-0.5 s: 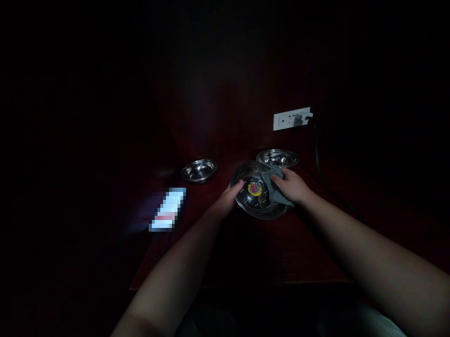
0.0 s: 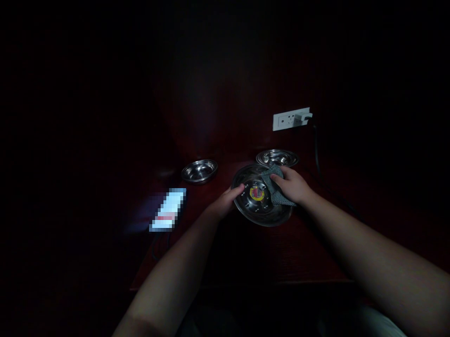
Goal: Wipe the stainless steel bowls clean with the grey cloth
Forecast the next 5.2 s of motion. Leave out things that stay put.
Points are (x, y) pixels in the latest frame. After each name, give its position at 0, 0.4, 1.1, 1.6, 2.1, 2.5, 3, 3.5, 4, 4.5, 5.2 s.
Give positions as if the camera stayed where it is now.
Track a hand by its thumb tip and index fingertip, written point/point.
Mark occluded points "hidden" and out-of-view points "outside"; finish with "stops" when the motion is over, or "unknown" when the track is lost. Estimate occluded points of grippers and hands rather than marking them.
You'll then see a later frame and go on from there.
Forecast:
steel bowl with yellow sticker: (262, 195) (262, 192) (256, 178) (254, 180) (256, 182) (257, 183) (258, 184) (258, 186) (258, 186) (260, 188) (261, 191)
left hand: (245, 185)/(252, 181) (248, 186)/(249, 176) (250, 185)/(236, 166) (249, 183)/(237, 168) (249, 185)/(243, 170) (251, 186)/(245, 173) (249, 185)/(244, 171) (250, 185)/(245, 172) (248, 185)/(244, 171) (246, 183)/(245, 174) (244, 181)/(247, 175)

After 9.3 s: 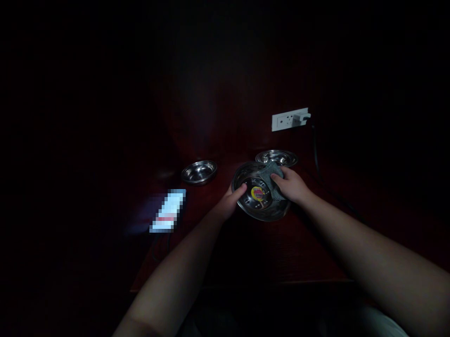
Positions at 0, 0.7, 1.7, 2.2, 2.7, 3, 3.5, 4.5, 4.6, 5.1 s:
left hand: (246, 184)/(247, 175) (249, 186)/(247, 175) (246, 184)/(250, 176) (242, 181)/(247, 176) (241, 180)/(245, 175) (241, 181)/(249, 179) (244, 181)/(254, 180) (239, 181)/(251, 183) (239, 181)/(252, 183) (235, 177)/(246, 174)

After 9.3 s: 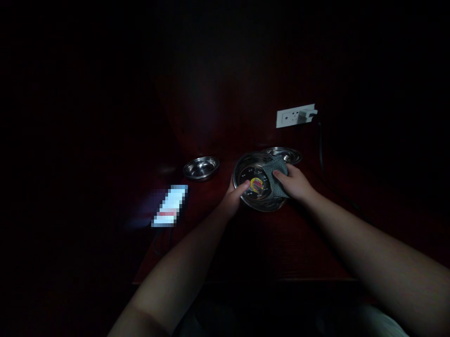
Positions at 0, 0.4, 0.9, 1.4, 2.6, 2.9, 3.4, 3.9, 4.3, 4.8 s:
steel bowl with yellow sticker: (259, 182) (259, 182) (259, 182) (260, 184) (260, 184) (260, 184) (261, 185) (262, 186) (263, 189) (265, 191)

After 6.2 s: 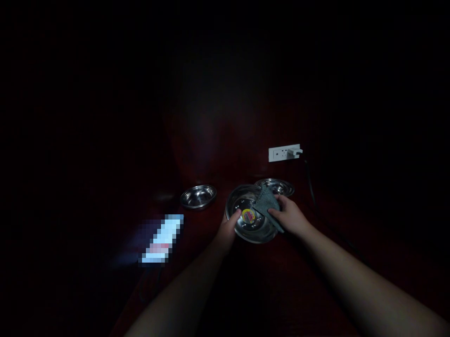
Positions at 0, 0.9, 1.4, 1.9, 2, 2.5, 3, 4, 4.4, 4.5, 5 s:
steel bowl with yellow sticker: (252, 213) (259, 220) (260, 218) (258, 214) (259, 214) (258, 215) (258, 215) (259, 217) stops
grey cloth: (268, 206) (276, 214) (274, 212) stops
left hand: (241, 209)/(241, 205) (245, 212)/(244, 202) (246, 216)/(243, 197) (255, 227)/(242, 194) (255, 227)/(242, 195) (253, 226)/(241, 195) (253, 227)/(241, 195) (253, 226)/(243, 197) (253, 225)/(243, 197) (253, 224)/(243, 197) (250, 220)/(245, 199)
right hand: (269, 209)/(267, 199) (269, 204)/(270, 210) (271, 203)/(269, 204) stops

